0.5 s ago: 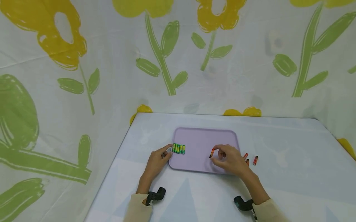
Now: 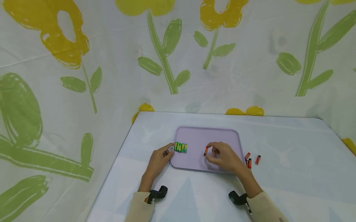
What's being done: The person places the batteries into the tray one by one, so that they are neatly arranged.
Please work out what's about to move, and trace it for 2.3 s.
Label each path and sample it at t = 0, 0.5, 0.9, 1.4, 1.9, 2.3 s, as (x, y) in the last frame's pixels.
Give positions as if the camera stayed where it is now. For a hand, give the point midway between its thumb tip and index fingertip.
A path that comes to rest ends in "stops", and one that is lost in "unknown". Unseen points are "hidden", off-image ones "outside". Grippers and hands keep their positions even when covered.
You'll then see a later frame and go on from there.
red and black battery: (206, 151) (197, 149) (192, 148) (190, 147) stops
right hand: (206, 154) (197, 153) (192, 151) (189, 150) (189, 150) (191, 147)

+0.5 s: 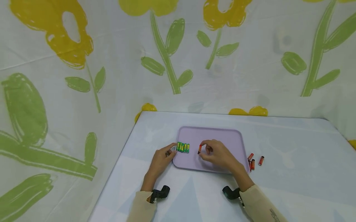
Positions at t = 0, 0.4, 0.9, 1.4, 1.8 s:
red and black battery: (200, 149) (195, 148) (192, 148) stops
right hand: (200, 153) (194, 151) (192, 150) (192, 150) (193, 147)

